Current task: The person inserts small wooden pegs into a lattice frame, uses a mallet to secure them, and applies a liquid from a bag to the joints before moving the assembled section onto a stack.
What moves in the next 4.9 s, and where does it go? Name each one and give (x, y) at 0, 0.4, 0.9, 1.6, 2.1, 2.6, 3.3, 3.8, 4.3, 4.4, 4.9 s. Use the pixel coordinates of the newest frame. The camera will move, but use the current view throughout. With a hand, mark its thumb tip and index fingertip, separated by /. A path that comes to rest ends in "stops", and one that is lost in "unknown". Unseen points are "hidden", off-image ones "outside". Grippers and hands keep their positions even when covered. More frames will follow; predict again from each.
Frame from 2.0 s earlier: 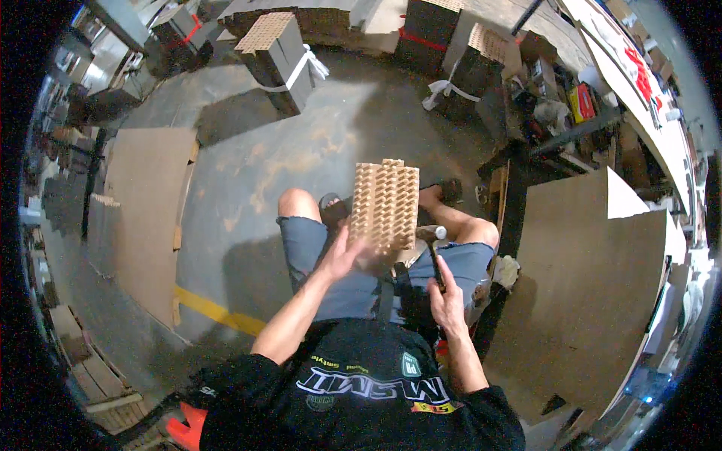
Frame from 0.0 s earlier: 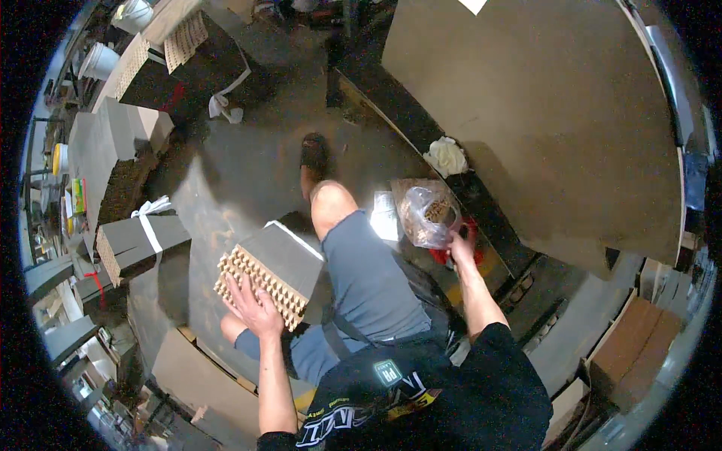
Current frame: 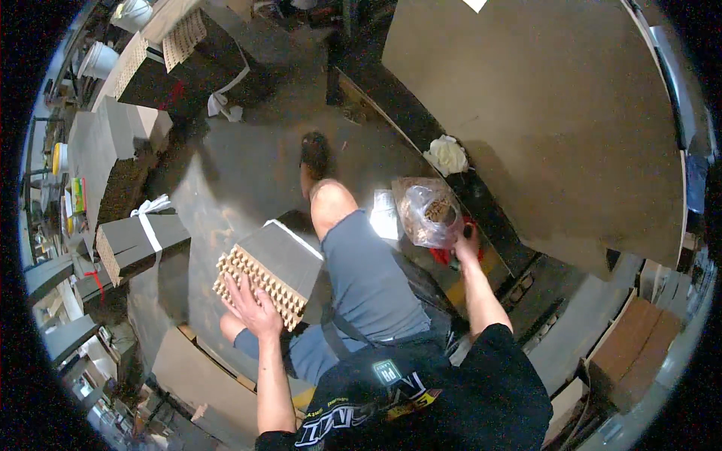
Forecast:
bundle of grey wooden slats with drilled ends, tied with a white strip: (271, 276) (270, 276) (275, 272) (268, 283) (279, 275) (305, 272) (271, 266) (255, 264) (255, 263) (255, 267) (254, 251)
hammer with a dark handle: (467, 232) (483, 217) hidden hidden hidden hidden hidden hidden hidden hidden hidden
left hand: (260, 289)/(244, 274) (260, 293)/(243, 277) (264, 291)/(247, 276) (269, 282)/(254, 266) (241, 289)/(225, 280) (248, 252)/(261, 243) (245, 295)/(260, 282) (221, 282)/(216, 277) (222, 279)/(217, 275) (222, 281)/(216, 277) (213, 276)/(217, 269)
right hand: (455, 230)/(464, 220) (482, 219)/(493, 203) (458, 220)/(465, 208) (305, 244)/(306, 221) (302, 245)/(296, 246) (315, 237)/(315, 241) (256, 199)/(263, 203) (256, 208)/(256, 208) (256, 230)/(254, 208) (260, 230)/(256, 211) (261, 211)/(255, 195)

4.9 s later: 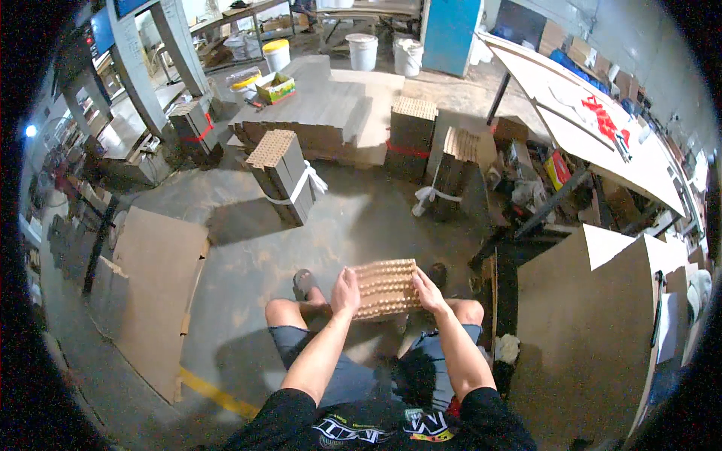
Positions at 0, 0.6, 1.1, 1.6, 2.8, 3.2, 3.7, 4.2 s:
right hand: (415, 277)/(417, 266) (404, 264)/(420, 251) stops

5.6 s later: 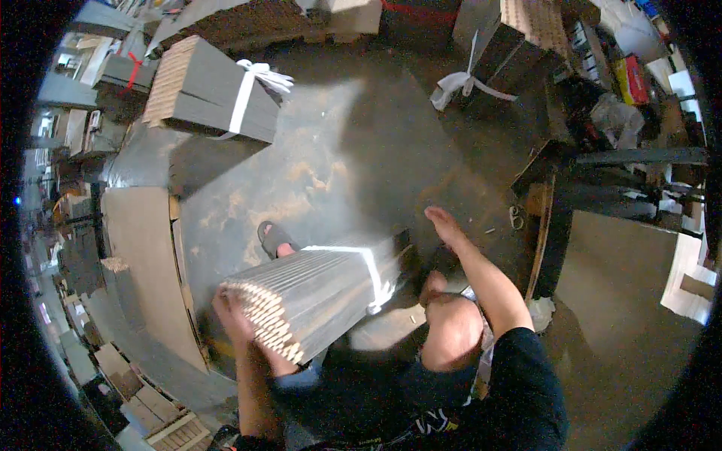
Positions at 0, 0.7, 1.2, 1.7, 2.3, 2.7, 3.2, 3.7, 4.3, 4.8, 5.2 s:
bundle of grey wooden slats with drilled ends, tied with a white strip: (316, 293) (311, 291) (384, 237) (387, 225) (398, 227) (407, 256) (389, 334) (399, 304) (399, 291) (417, 303) (409, 299)
left hand: (228, 295)/(224, 288) (201, 315)/(205, 308) (255, 275)/(268, 273) (278, 206)/(296, 209) (304, 223)/(313, 216) (344, 251)/(356, 246) (368, 259)/(362, 227) (376, 231)/(365, 207) (334, 245)/(372, 230) (355, 264)/(397, 248) (356, 281)/(380, 258)
right hand: (421, 211)/(420, 209) (403, 251)/(392, 258) (492, 192)/(483, 203) (471, 191)/(467, 194) (501, 200)/(491, 202) (447, 239)/(468, 183) (393, 309)/(415, 269) (406, 280)/(444, 237) (459, 264)/(445, 235) (468, 251)/(444, 234) (489, 266)/(506, 227)

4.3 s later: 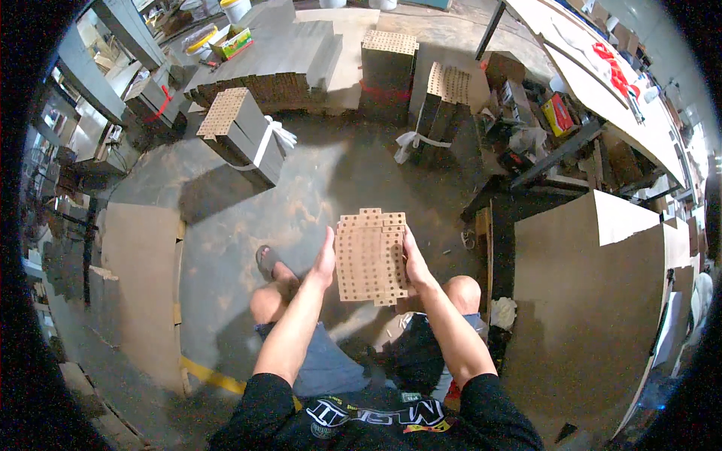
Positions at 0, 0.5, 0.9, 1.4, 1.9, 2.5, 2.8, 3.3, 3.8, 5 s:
bundle of grey wooden slats with drilled ends, tied with a white strip: (371, 257) (385, 272) (379, 267) stops
left hand: (328, 224)/(351, 224) (341, 240)/(368, 236) (341, 253)/(357, 248) (339, 300)/(353, 288) (327, 302)/(349, 293) (283, 324)/(277, 310) (268, 314)/(251, 300) (254, 317)/(236, 306) (264, 310)/(245, 297) (359, 375)/(362, 373)
right hand: (408, 230)/(399, 223) (415, 229)/(399, 226) (425, 221)/(434, 204) (305, 309)/(305, 279) (345, 272)/(351, 240) (466, 325)/(485, 305) (449, 343)/(483, 322) (450, 350)/(494, 343) (453, 346)/(492, 337) (424, 320)/(444, 294)

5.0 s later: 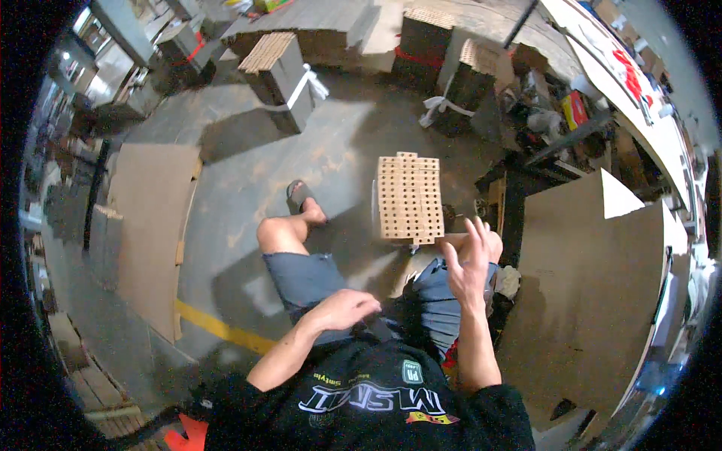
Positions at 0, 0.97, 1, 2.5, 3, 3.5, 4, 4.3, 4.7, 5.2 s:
white plastic piping bag of glue: (508, 281) (508, 281) (508, 281) (523, 279) (478, 260) (432, 239) (490, 235) (496, 213) (472, 171) (448, 155)
left hand: (375, 306)/(375, 307) (380, 267)/(377, 271) (375, 266)/(373, 272) (312, 243)/(304, 232) (462, 280)/(469, 227) (438, 266)/(437, 239) (378, 254)/(381, 238) (324, 217)/(320, 204) (324, 199)/(322, 202) (320, 200)/(317, 204)
right hand: (446, 246)/(468, 221) (448, 299)/(467, 287) (442, 302)/(463, 289) (528, 288)/(527, 290) (515, 263)/(519, 262) (459, 262)/(428, 241) (508, 234)/(492, 202) (519, 205)/(489, 182) (470, 159)/(477, 160) (434, 143)/(446, 142)

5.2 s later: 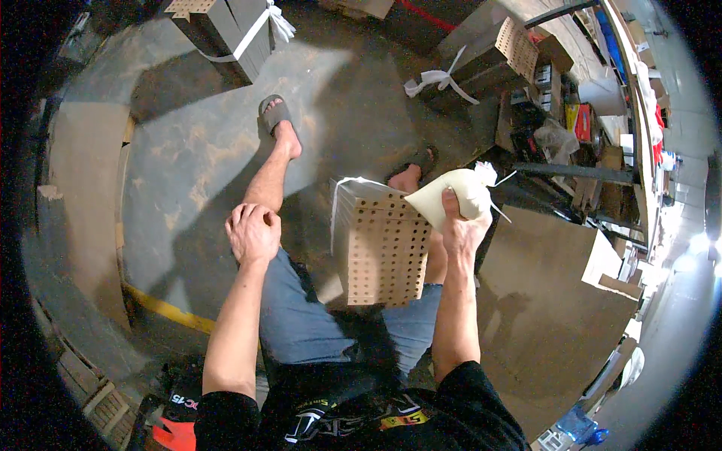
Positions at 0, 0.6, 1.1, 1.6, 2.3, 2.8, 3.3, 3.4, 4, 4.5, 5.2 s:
white plastic piping bag of glue: (453, 196) (452, 263) (456, 319) (466, 338) (494, 288) (456, 200) (450, 196) (451, 196) (460, 201) (441, 196) (451, 206)
left hand: (270, 212)/(266, 214) (408, 309)/(408, 290) (414, 361)/(400, 353) (426, 375)/(422, 368) (282, 232)/(275, 218) (274, 216)/(268, 215) (269, 219)/(264, 219) stops
right hand: (444, 188)/(457, 180) (480, 267)/(468, 237) (466, 302)/(456, 265) (483, 326)/(470, 284) (514, 294)/(502, 257) (449, 193)/(462, 184) (439, 188)/(453, 179) (441, 188)/(454, 180) (450, 191)/(463, 184) (426, 189)/(446, 178) (441, 200)/(455, 192)

